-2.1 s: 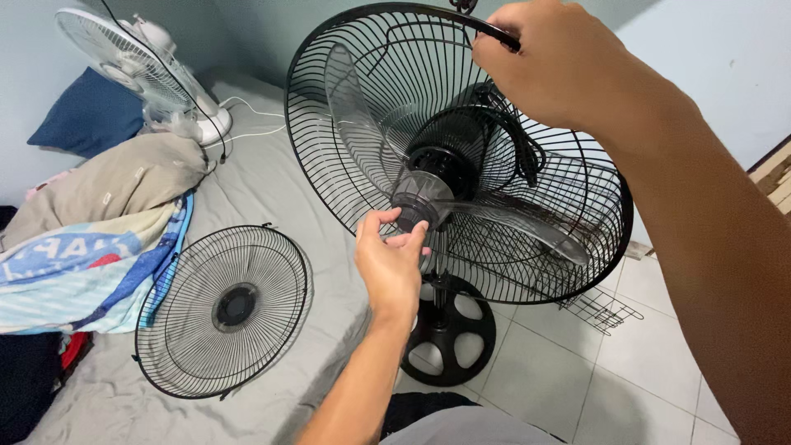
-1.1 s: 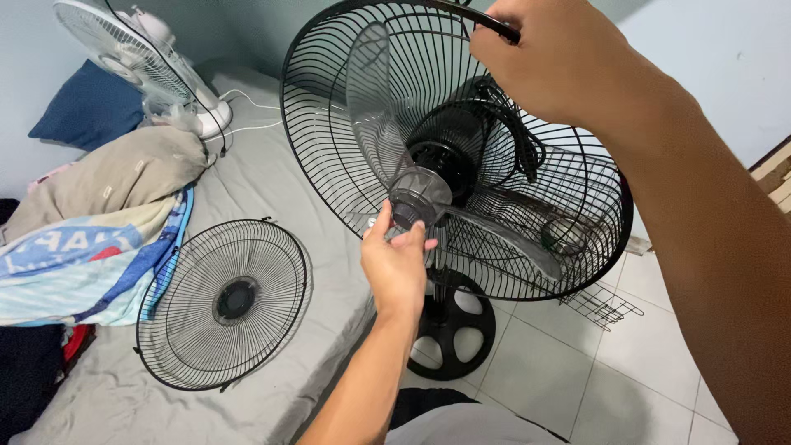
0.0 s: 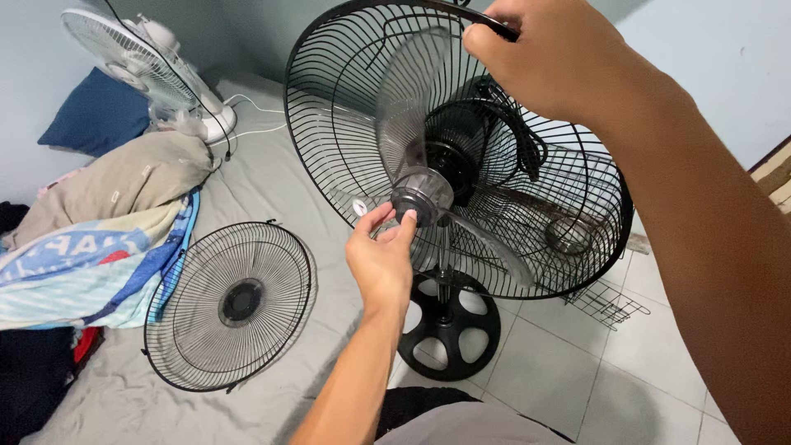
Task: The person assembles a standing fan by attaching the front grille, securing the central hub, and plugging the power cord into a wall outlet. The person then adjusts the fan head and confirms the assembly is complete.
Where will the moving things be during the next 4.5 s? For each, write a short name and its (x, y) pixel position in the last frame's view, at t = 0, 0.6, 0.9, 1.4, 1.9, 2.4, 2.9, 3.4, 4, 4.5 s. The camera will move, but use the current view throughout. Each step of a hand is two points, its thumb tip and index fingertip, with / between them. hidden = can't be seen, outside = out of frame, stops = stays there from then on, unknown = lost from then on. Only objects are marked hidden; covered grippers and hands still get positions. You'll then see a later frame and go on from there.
left hand: (409, 212)/(390, 204) (408, 206)/(409, 219) (418, 212)/(400, 214) (413, 223)/(397, 202) (407, 208)/(407, 208) (423, 209)/(405, 207) (421, 211)/(404, 201) (419, 217)/(393, 201) (415, 214)/(396, 205) (417, 210)/(399, 207)
right hand: (478, 43)/(491, 22) (461, 56)/(485, 4) outside/(516, 4) (434, 204)/(444, 189) (443, 207)/(455, 197) (446, 211)/(458, 204) (444, 208)/(453, 193) stops

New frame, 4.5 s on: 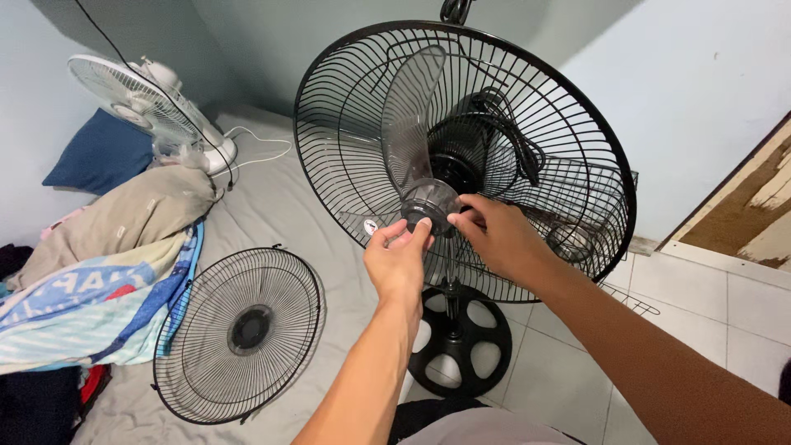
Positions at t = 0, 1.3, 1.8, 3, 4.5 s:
left hand: (427, 223)/(408, 222) (403, 207)/(429, 229) (443, 226)/(399, 214) (436, 227)/(412, 213) (433, 224)/(408, 220)

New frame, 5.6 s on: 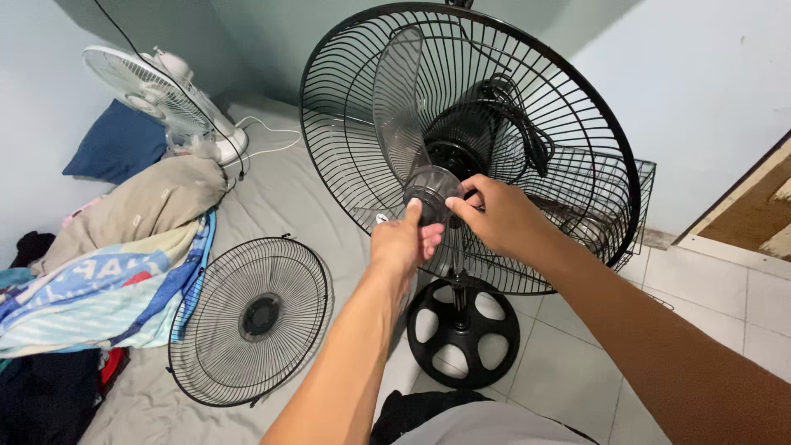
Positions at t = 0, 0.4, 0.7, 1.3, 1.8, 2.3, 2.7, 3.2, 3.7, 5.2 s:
left hand: (415, 202)/(423, 223) (401, 207)/(449, 228) (410, 202)/(444, 226) (411, 201)/(432, 235) (414, 205)/(433, 225) (428, 212)/(410, 225) (427, 205)/(423, 230) (427, 211)/(412, 232) (418, 203)/(436, 243) (433, 208)/(426, 232)

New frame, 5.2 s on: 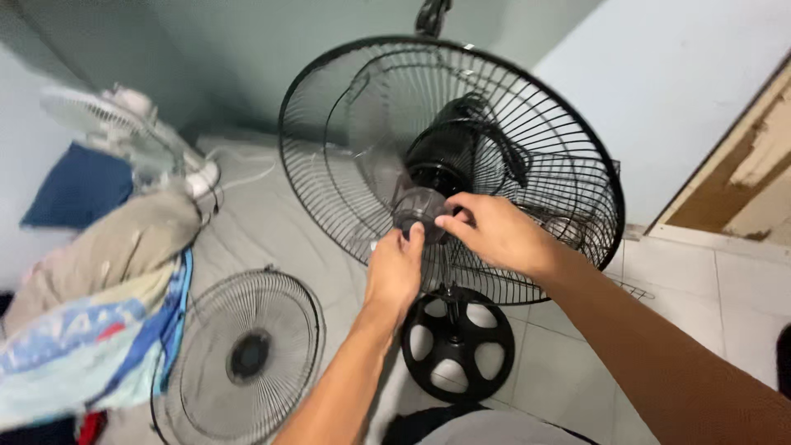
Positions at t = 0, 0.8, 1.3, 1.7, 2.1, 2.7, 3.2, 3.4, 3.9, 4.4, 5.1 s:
black wire front fan grille: (248, 357) (248, 357) (248, 357) (248, 357) (248, 357) (248, 357) (248, 357) (248, 357) (248, 357) (248, 357) (216, 353)
translucent gray fan blade: (421, 208) (423, 200) (422, 202) (420, 202) (419, 205) (420, 204) (422, 204) (423, 204) (437, 203) stops
left hand: (418, 225)/(412, 249) (429, 217)/(412, 239) (416, 216)/(422, 240) (421, 220)/(424, 246) (423, 226)/(409, 243) (419, 223)/(415, 251) (416, 217)/(424, 241) (416, 215)/(422, 243) (373, 264)/(385, 288) (288, 423)/(282, 421) outside
right hand: (439, 222)/(447, 207) (444, 217)/(449, 208) (441, 218)/(448, 205) (437, 220)/(441, 210) (440, 223)/(449, 223) (439, 220)/(449, 206) (443, 219)/(449, 212) (442, 220)/(448, 209) (441, 206)/(444, 185) (330, 321)/(331, 318) (305, 342)/(308, 342)

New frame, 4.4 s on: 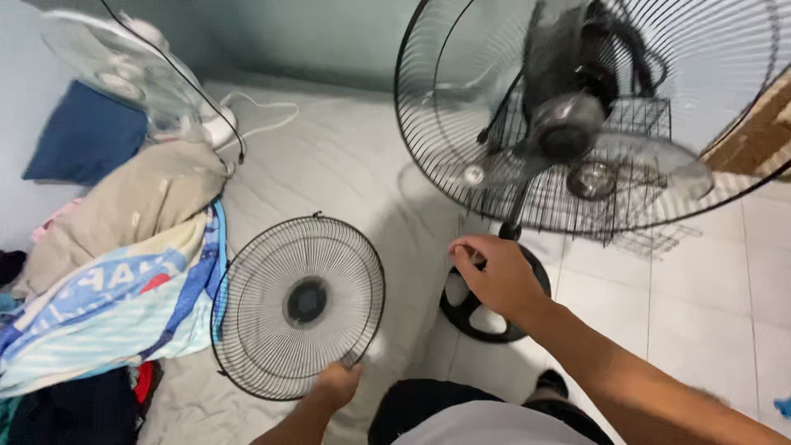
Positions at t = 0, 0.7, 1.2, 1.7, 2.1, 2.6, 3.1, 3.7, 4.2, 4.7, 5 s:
black wire front fan grille: (305, 302) (287, 308) (287, 305) (246, 268) (296, 280) (462, 232) (571, 217) (579, 184) (571, 167) stops
left hand: (361, 373)/(351, 372) (330, 428)/(335, 420) (327, 379)/(320, 367) (209, 244)/(230, 248) (182, 205)/(195, 230) (361, 39)/(348, 78) (419, 21)/(405, 82) (382, 56)/(387, 103) (397, 39)/(418, 73) (398, 51)/(413, 91) (398, 68)/(411, 92)
right hand: (456, 254)/(451, 253) (413, 283)/(411, 284) (396, 277)/(394, 278) (285, 267)/(269, 220) (295, 187)/(299, 133) (609, 47)/(614, 90) outside outside outside outside outside

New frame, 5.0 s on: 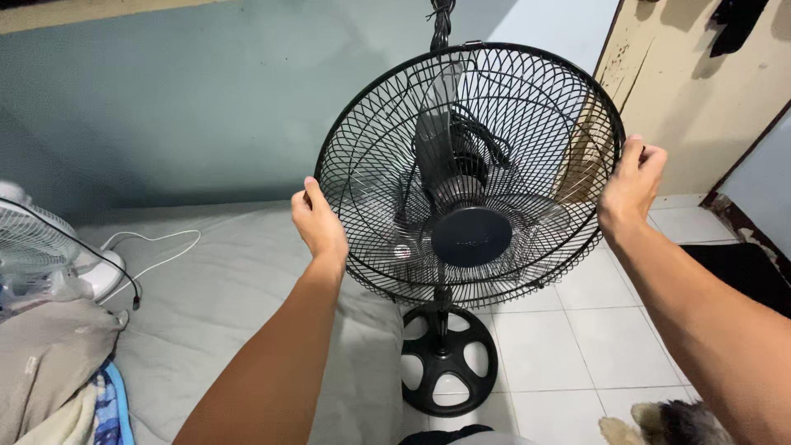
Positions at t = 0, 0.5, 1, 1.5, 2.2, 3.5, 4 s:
left hand: (307, 178)/(322, 194) (310, 177)/(311, 190) (308, 180)/(313, 190) (299, 181)/(314, 192) (295, 184)/(310, 186) (307, 195)/(295, 176) (332, 172)/(303, 175)
right hand: (637, 137)/(633, 155) (639, 141)/(636, 157) (636, 144)/(622, 165) (638, 141)/(617, 147) (635, 140)/(616, 156) stops

